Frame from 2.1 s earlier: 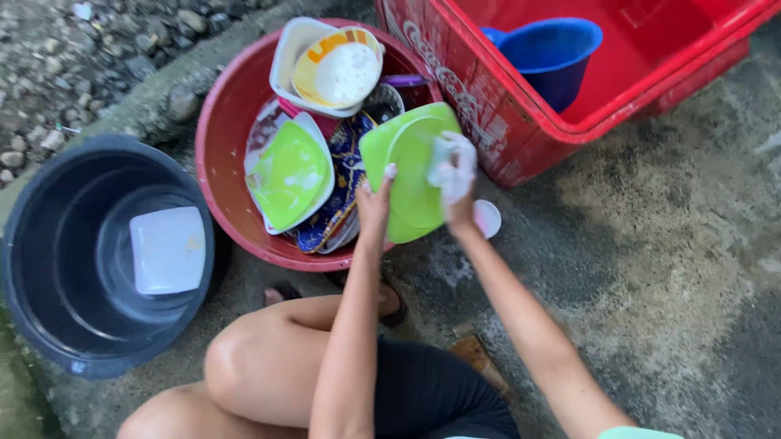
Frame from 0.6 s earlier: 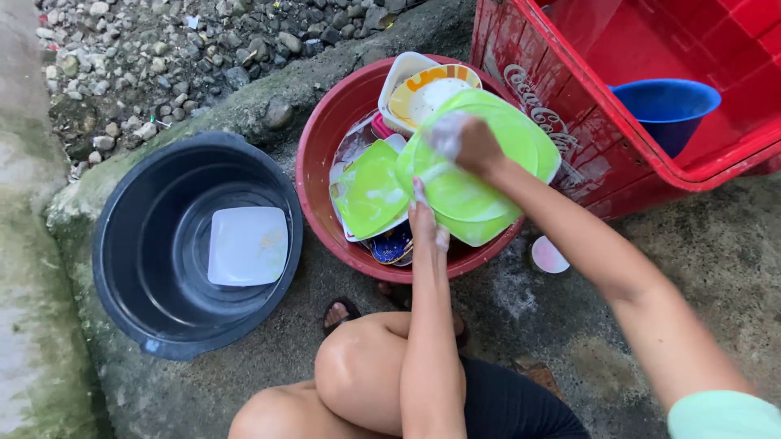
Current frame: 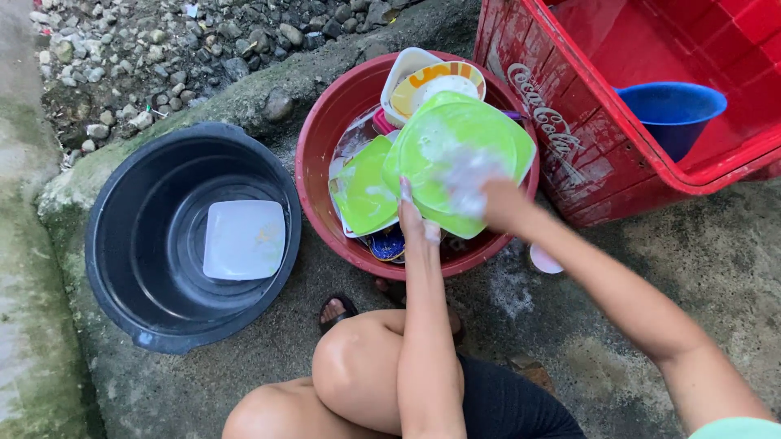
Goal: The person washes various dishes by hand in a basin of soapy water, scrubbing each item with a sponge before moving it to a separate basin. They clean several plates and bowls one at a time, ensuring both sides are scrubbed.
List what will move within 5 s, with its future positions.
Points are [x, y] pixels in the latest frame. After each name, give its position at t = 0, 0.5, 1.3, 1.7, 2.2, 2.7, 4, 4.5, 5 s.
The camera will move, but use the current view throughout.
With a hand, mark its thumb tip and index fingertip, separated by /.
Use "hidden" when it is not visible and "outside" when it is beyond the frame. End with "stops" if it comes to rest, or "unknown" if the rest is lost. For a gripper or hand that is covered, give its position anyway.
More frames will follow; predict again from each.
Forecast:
green square plastic plate: [460, 162] [465, 170] [487, 132] [445, 142] [461, 167] [419, 158] [479, 184] [467, 165] [435, 151]
soapy sponge: [467, 179] [440, 121] [445, 93] [440, 198] [498, 91] [480, 140] [520, 84] [474, 110] [480, 108]
left hand: [404, 176]/[411, 166] [423, 181]/[422, 164] [450, 169]/[449, 156] [399, 174]/[402, 167] [410, 194]/[397, 184] [392, 200]/[376, 188] [407, 203]/[415, 178] [397, 182]/[412, 171] [372, 185]/[391, 168]
right hand: [455, 204]/[435, 180] [429, 137]/[420, 126] [435, 119]/[425, 104] [426, 202]/[413, 174] [487, 72]/[485, 82] [458, 158]/[458, 134] [492, 103]/[498, 94] [458, 99]/[460, 108] [459, 130]/[455, 114]

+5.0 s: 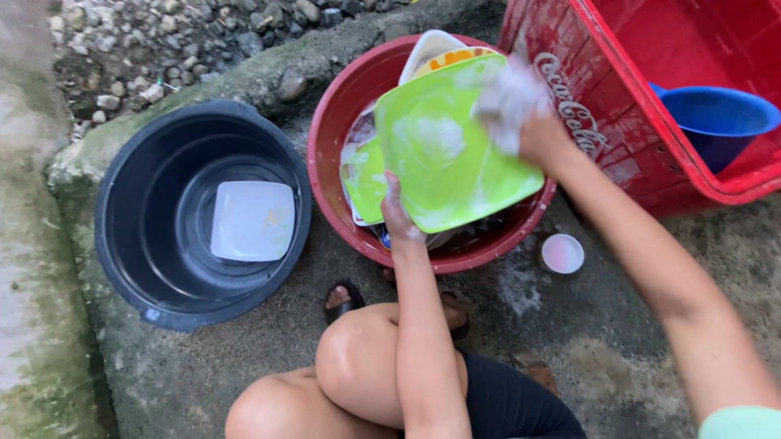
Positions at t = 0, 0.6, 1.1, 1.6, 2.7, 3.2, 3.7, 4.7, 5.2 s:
green square plastic plate: [456, 143] [517, 181] [524, 210] [476, 154] [491, 195] [499, 169] [408, 139] [435, 145] [501, 167]
soapy sponge: [509, 100] [427, 154] [477, 137] [500, 139] [514, 130] [529, 106] [476, 162] [502, 130] [456, 114]
left hand: [389, 174]/[409, 157] [444, 177]/[438, 162] [455, 193]/[459, 180] [423, 165]/[435, 172] [454, 161]/[454, 159] [447, 154]/[455, 169] [374, 162]/[377, 157] [370, 153]/[387, 139] [439, 153]/[446, 145]
right hand: [484, 122]/[481, 105] [417, 151]/[429, 147] [456, 138]/[473, 141] [486, 157]/[481, 146] [498, 141]/[496, 134] [508, 102]/[518, 75] [457, 152]/[459, 163] [489, 136]/[495, 139] [443, 110]/[444, 100]

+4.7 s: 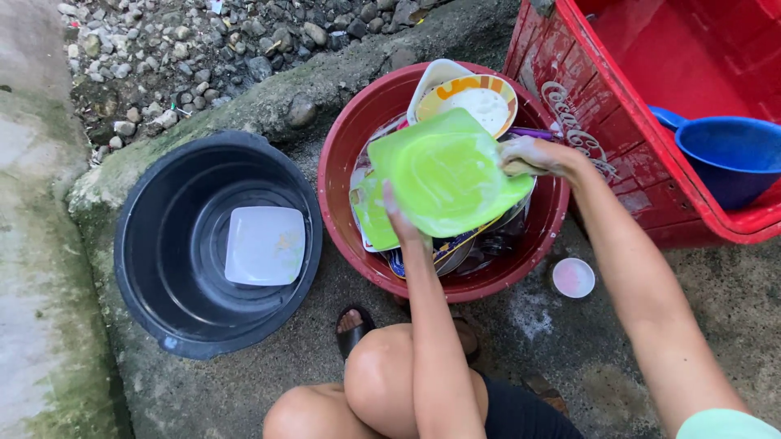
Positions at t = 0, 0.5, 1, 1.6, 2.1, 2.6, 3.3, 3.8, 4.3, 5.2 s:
green square plastic plate: [449, 174] [516, 195] [527, 215] [489, 187] [495, 173] [518, 221] [526, 214] [503, 175] [553, 204] [570, 233]
soapy sponge: [515, 157] [471, 147] [499, 126] [477, 132] [462, 227] [461, 154] [465, 150] [494, 177] [520, 206] [514, 159]
left hand: [384, 184]/[400, 168] [453, 182]/[459, 173] [450, 181]/[453, 177] [426, 178]/[439, 196] [413, 181]/[431, 180] [444, 185]/[449, 186] [463, 182]/[471, 190] [431, 179]/[449, 194] [480, 181]/[501, 193] [499, 207]/[503, 204]
right hand: [501, 163]/[507, 166] [458, 144]/[459, 133] [488, 121]/[494, 130] [448, 140]/[466, 122] [450, 247]/[440, 211] [450, 150]/[463, 153] [454, 150]/[457, 147] [475, 192]/[477, 170] [519, 198]/[517, 193] [497, 161]/[507, 163]

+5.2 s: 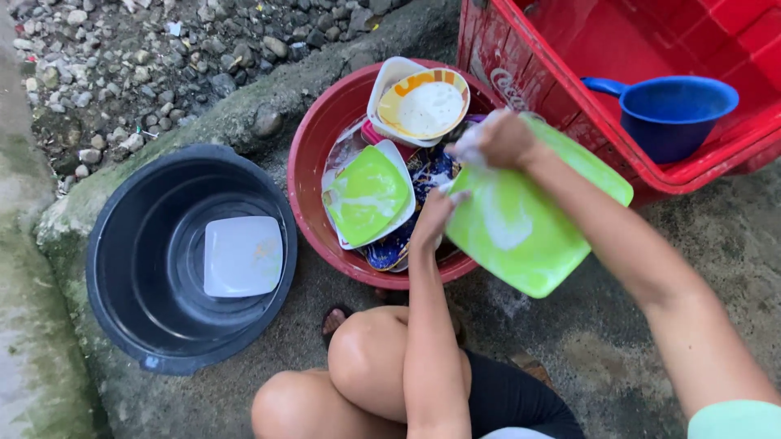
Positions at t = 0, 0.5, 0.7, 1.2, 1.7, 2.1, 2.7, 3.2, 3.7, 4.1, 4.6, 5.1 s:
green square plastic plate: [535, 207] [517, 164] [521, 178] [449, 179] [457, 188] [480, 174] [477, 183] [489, 182] [478, 176] [472, 171] [503, 207] [509, 210]
soapy sponge: [472, 143] [506, 92] [468, 120] [493, 135] [500, 192] [525, 120] [524, 124] [515, 145] [476, 164] [469, 214] [524, 134] [519, 142]
left hand: [466, 191]/[470, 189] [448, 170]/[457, 169] [451, 173]/[460, 171] [393, 189]/[404, 186] [394, 185]/[397, 178] [441, 175]/[425, 167] [447, 183]/[435, 178] [454, 182]/[453, 173] [432, 187]/[426, 188] [420, 192]/[421, 184] [446, 197]/[450, 190] [497, 222]/[500, 202]
right hand: [457, 146]/[468, 148] [473, 86]/[479, 93] [452, 113]/[462, 120] [472, 147]/[462, 118] [471, 205]/[486, 194] [514, 112]/[515, 100] [516, 100]/[507, 120] [496, 152]/[501, 125] [465, 182]/[461, 160] [463, 224]/[456, 207] [503, 115]/[514, 126] [499, 127]/[507, 146]

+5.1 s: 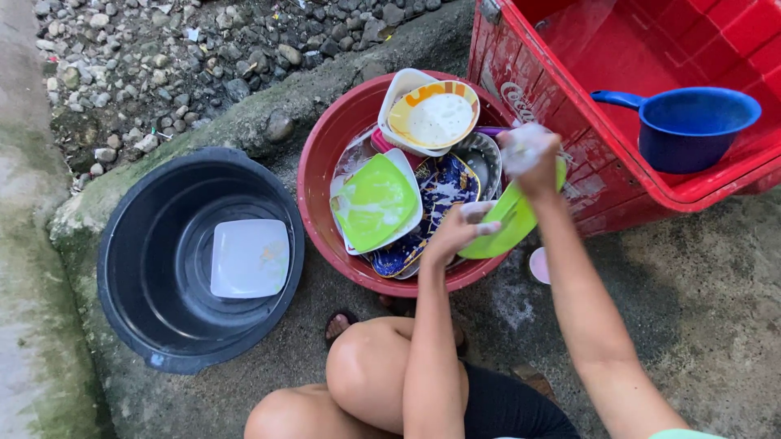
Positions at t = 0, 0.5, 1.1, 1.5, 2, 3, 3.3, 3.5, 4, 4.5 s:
green square plastic plate: [510, 213] [483, 187] [468, 168] [480, 171] [465, 172] [470, 170] [464, 169] [484, 172] [461, 173] [469, 155]
soapy sponge: [522, 146] [515, 128] [510, 140] [475, 150] [444, 157] [431, 183] [510, 103] [515, 98] [506, 125] [453, 162]
left hand: [497, 225]/[502, 206] [442, 193]/[441, 184] [422, 199]/[420, 193] [415, 194]/[419, 202] [412, 192]/[414, 185] [413, 194]/[417, 186] [421, 185]/[422, 179] [450, 192]/[450, 185] [429, 187]/[427, 179] [412, 193]/[410, 182]
right hand: [503, 131]/[510, 151] [499, 123]/[492, 117] [489, 139]/[502, 128] [455, 152]/[459, 149] [445, 171]/[439, 154] [414, 200]/[402, 180] [508, 85]/[493, 94] [503, 84]/[496, 99] [493, 126]/[499, 103] [433, 174]/[430, 143]

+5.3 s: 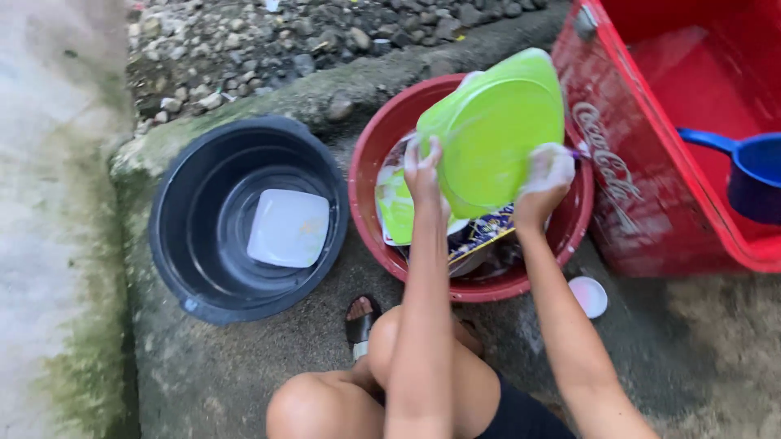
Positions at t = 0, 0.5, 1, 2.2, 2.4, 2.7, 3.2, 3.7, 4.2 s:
green square plastic plate: [494, 134] [405, 144] [321, 210] [296, 226] [288, 221] stops
soapy sponge: [544, 168] [468, 166] [365, 180] [330, 204] [335, 191] [407, 171] [444, 168] [452, 170] [476, 170]
green square plastic plate: [399, 207] [399, 207] [399, 207] [399, 207] [399, 207] [399, 207] [417, 181] [414, 176] [420, 174]
left hand: [434, 142]/[425, 132] [369, 168]/[367, 155] [290, 238]/[281, 229] [289, 248]/[278, 252] [295, 212]/[295, 205] [367, 166]/[373, 161] [417, 208]/[406, 225] [398, 203]/[387, 191] [413, 185]/[392, 163]
right hand: [524, 153]/[529, 150] [464, 122]/[428, 124] [351, 187]/[343, 175] [321, 196]/[321, 199] [330, 178]/[326, 179] [400, 162]/[398, 160] [446, 179]/[439, 156] [455, 176]/[447, 160] [471, 172]/[472, 157]

